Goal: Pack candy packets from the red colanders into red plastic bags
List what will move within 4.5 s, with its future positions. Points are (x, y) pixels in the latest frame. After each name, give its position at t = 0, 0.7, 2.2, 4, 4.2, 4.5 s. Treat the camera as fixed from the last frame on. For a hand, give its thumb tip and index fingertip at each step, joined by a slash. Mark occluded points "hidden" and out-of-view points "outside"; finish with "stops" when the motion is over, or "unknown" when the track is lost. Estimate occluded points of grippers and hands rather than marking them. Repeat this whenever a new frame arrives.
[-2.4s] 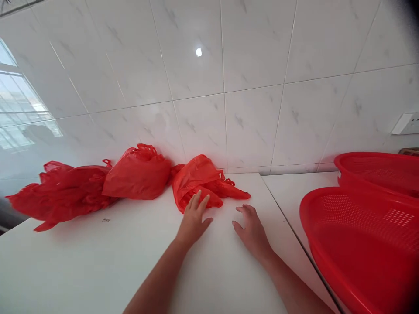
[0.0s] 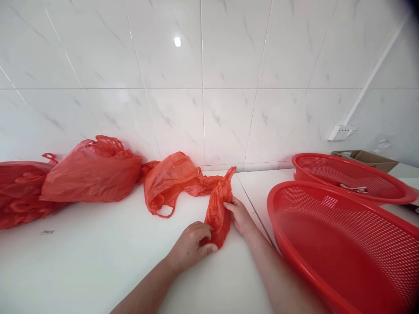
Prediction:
red plastic bag: (219, 212) (205, 214) (193, 217) (200, 218) (189, 224) (196, 221)
left hand: (214, 247)/(211, 246) (186, 212)/(184, 220) (170, 208)/(170, 213) unknown
right hand: (224, 203)/(222, 199) (220, 211)/(217, 205) (208, 212)/(212, 208) (225, 203)/(228, 206) (221, 209)/(224, 209) (230, 204)/(230, 202)

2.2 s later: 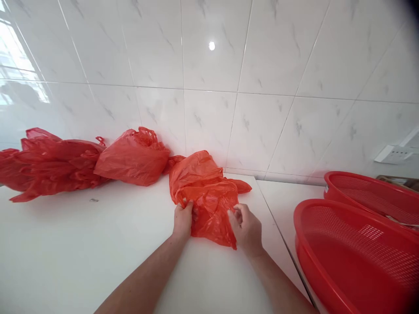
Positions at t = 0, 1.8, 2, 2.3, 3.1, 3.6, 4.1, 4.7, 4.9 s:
red plastic bag: (212, 214) (219, 217) (208, 219) (214, 219) (225, 233) (225, 227) (227, 226) (230, 232) (226, 230)
right hand: (230, 212)/(234, 209) (246, 207)/(249, 211) (242, 212)/(245, 212) (251, 208)/(251, 207) (236, 210)/(240, 205) (236, 220)/(241, 208) (242, 210)/(240, 213) (239, 214)/(241, 211) (239, 214)/(242, 210)

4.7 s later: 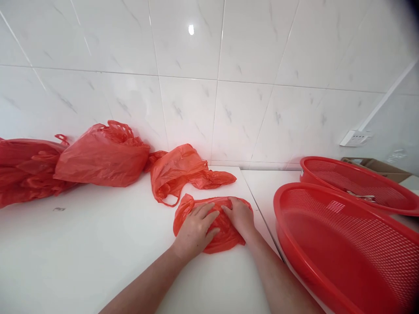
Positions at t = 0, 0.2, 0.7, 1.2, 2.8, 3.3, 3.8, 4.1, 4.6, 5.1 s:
red plastic bag: (215, 224) (211, 222) (210, 221) (207, 221) (209, 220) (211, 219) (211, 217) (211, 217) (208, 217) (207, 218)
red colander with a label: (357, 183) (357, 183) (357, 183) (357, 183) (350, 186) (316, 183) (285, 179) (261, 182) (265, 181) (265, 181)
empty red colander: (347, 249) (347, 249) (347, 249) (347, 249) (347, 249) (347, 249) (347, 249) (347, 249) (347, 249) (347, 216)
left hand: (214, 228)/(219, 214) (215, 237)/(214, 214) (216, 233)/(214, 213) (211, 232)/(213, 218) (213, 232)/(212, 211) (214, 231)/(212, 210) (214, 230)/(212, 209) stops
right hand: (224, 205)/(226, 202) (223, 205)/(226, 201) (225, 200)/(227, 200) (211, 222)/(208, 220) (304, 177)/(308, 172) unknown

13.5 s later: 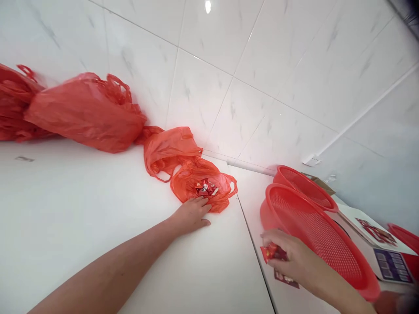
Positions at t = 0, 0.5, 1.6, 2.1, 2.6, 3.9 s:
red plastic bag: (202, 186) (197, 203) stops
handful of red and brown candy packets: (276, 260) (203, 188) (193, 204) stops
left hand: (209, 222)/(211, 210) (202, 238)/(204, 235) (181, 195)/(185, 190) (181, 198)/(186, 193) (180, 191)/(184, 189) (181, 195)/(185, 196)
right hand: (273, 258)/(270, 254) (198, 194)/(200, 187) (203, 199)/(198, 199) (197, 202)/(196, 205) (194, 203)/(191, 196) (199, 199)/(196, 199)

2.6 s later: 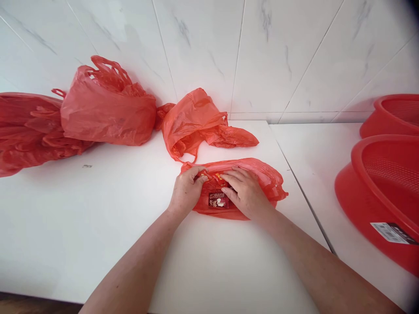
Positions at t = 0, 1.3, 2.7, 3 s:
right hand: (223, 187)/(219, 178) (231, 182)/(227, 181) (245, 173)/(245, 174) (246, 173)/(244, 172)

